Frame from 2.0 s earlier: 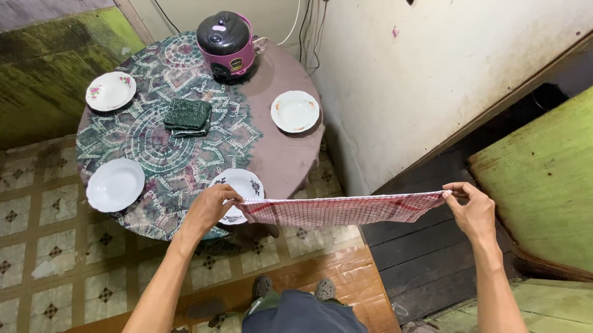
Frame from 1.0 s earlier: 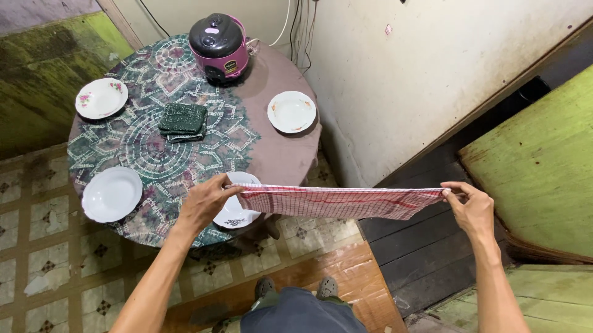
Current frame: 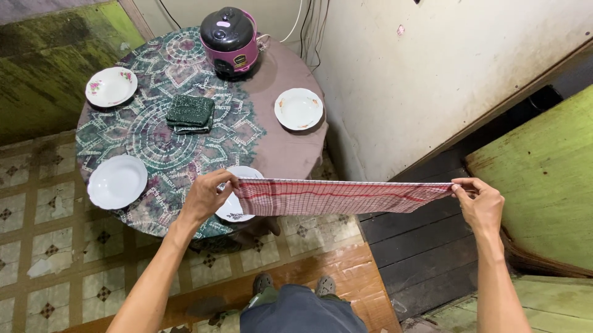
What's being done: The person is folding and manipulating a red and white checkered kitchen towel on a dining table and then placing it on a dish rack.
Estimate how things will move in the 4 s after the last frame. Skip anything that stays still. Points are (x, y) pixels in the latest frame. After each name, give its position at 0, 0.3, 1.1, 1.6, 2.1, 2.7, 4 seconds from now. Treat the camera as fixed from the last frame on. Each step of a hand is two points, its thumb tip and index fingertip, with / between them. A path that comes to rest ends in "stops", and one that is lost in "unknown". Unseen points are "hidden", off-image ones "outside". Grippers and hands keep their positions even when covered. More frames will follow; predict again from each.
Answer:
red and white checkered kitchen towel: (339, 197) (335, 196) (329, 231) (357, 180) (358, 223) (356, 185) (342, 219)
left hand: (234, 183)/(236, 181) (240, 182)/(241, 179) (241, 235)/(244, 235) (253, 165)/(249, 160) (267, 181)/(267, 179) (262, 165)/(263, 167) (272, 146)/(269, 141)
right hand: (455, 186)/(456, 182) (450, 188)/(450, 183) (426, 246)/(424, 250) (471, 184)/(468, 181) (466, 216)/(461, 217) (460, 209)/(458, 209) (392, 250)/(393, 246)

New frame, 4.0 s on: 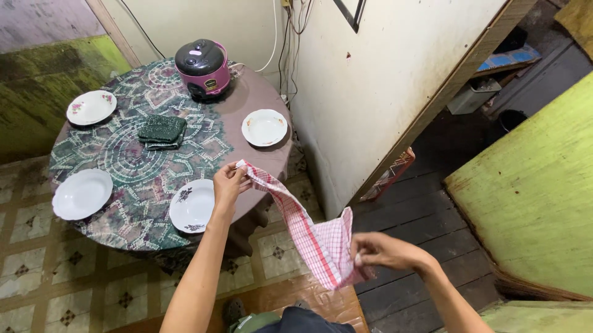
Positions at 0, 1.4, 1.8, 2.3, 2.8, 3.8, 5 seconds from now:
red and white checkered kitchen towel: (310, 236) (286, 224) (309, 220) (283, 233) (257, 223) (294, 230) (323, 227)
left hand: (245, 167)/(243, 162) (282, 171)/(285, 168) (310, 192)/(313, 186) (288, 200)/(291, 193) (247, 210)/(246, 201) (248, 225)/(252, 221) (276, 228)/(275, 224)
right hand: (356, 265)/(358, 261) (323, 226)/(317, 218) (319, 201)/(316, 190) (298, 202)/(294, 186) (271, 209)/(272, 199) (344, 224)/(346, 219) (371, 202)/(373, 202)

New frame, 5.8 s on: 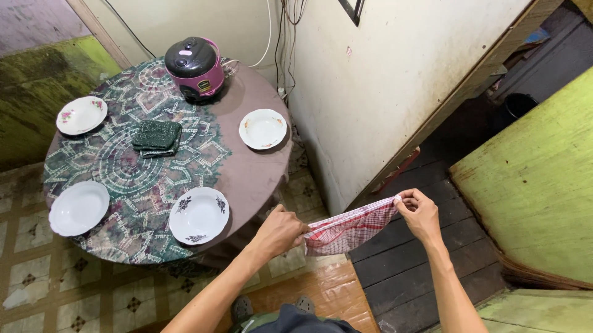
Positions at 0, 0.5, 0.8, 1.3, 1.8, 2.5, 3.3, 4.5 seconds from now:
red and white checkered kitchen towel: (350, 228) (351, 222) (353, 229) (341, 232) (332, 227) (273, 231) (258, 239) (278, 199)
left hand: (298, 236)/(303, 234) (298, 235)/(295, 235) (306, 245)/(304, 232) (302, 239)/(295, 227) (288, 235)/(283, 222) (221, 223)/(215, 217) (203, 211)/(201, 207) (229, 183)/(225, 178)
right hand: (397, 199)/(399, 198) (396, 200)/(398, 198) (399, 198)/(401, 198) (394, 196)/(395, 195) (384, 200)/(384, 199) (336, 200)/(337, 198) (312, 221)/(314, 220) (340, 181)/(340, 181)

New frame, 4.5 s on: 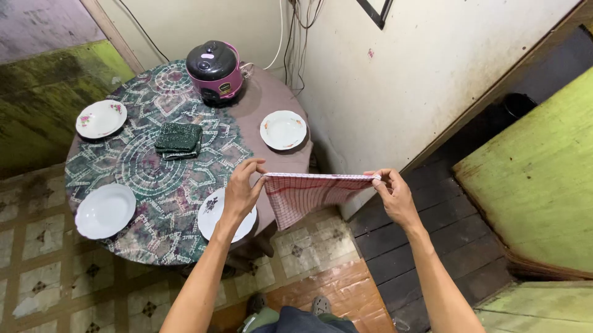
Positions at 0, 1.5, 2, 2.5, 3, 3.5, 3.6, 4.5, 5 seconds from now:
red and white checkered kitchen towel: (313, 194) (228, 248) (205, 236) (190, 225) (191, 226) (200, 232) stops
left hand: (266, 177)/(262, 172) (167, 235)/(164, 235) (154, 226)/(152, 224) (144, 213)/(142, 211) (156, 246)/(154, 243) (167, 270)/(169, 265) (167, 269)/(170, 267) (156, 236)/(152, 233) (166, 238)/(161, 237)
right hand: (374, 178)/(373, 179) (250, 192)/(253, 192) (225, 189)/(230, 188) (216, 181)/(220, 179) (228, 208)/(227, 201) (241, 228)/(239, 220) (241, 228)/(239, 221) (220, 202)/(210, 194) (216, 207)/(221, 203)

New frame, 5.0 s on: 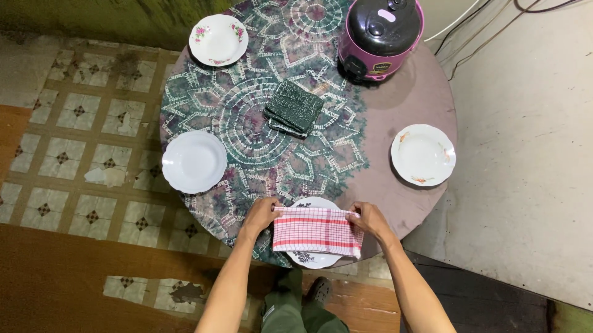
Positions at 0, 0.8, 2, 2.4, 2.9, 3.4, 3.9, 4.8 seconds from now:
red and white checkered kitchen towel: (318, 231) (323, 219) (335, 232) (351, 262) (364, 286) (369, 302) (354, 305) (327, 259)
left hand: (284, 215)/(278, 209) (283, 219)/(277, 216) (318, 234)/(313, 218) (346, 264)/(341, 244) (363, 281)/(361, 269) (356, 297)/(356, 284) (344, 293)/(342, 279) (312, 269)/(308, 249)
right hand: (347, 216)/(352, 211) (352, 228)/(355, 226) (358, 236)/(360, 229) (360, 266)/(363, 255) (378, 283)/(371, 275) (382, 310)/(394, 292) (372, 316)/(378, 297) (343, 253)/(344, 244)

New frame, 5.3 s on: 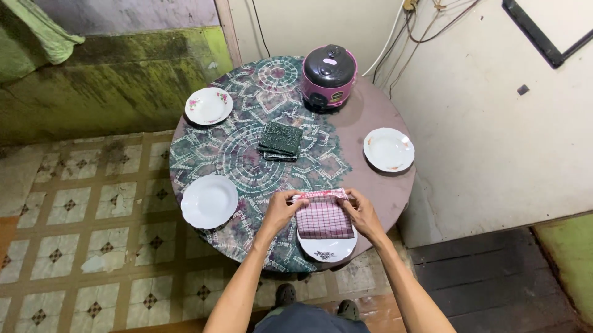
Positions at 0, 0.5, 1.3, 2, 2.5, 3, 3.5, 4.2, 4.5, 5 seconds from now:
red and white checkered kitchen towel: (323, 216) (325, 213) (345, 220) (351, 230) (309, 236) (212, 254) (183, 238) (195, 182) (177, 168) (173, 172)
left hand: (308, 203)/(305, 198) (305, 196)/(308, 198) (321, 198)/(318, 204) (320, 218)/(317, 221) (287, 225)/(292, 231) (188, 256)/(193, 251) (160, 241)/(158, 229) (181, 190)/(176, 180) (163, 172)/(148, 159) (169, 177)/(162, 158)
right hand: (339, 201)/(336, 196) (345, 203)/(342, 199) (368, 197)/(365, 200) (370, 203)/(368, 206) (320, 216)/(321, 210) (221, 234)/(217, 234) (200, 228)/(200, 225) (206, 176)/(208, 168) (188, 159)/(193, 148) (176, 172)/(178, 152)

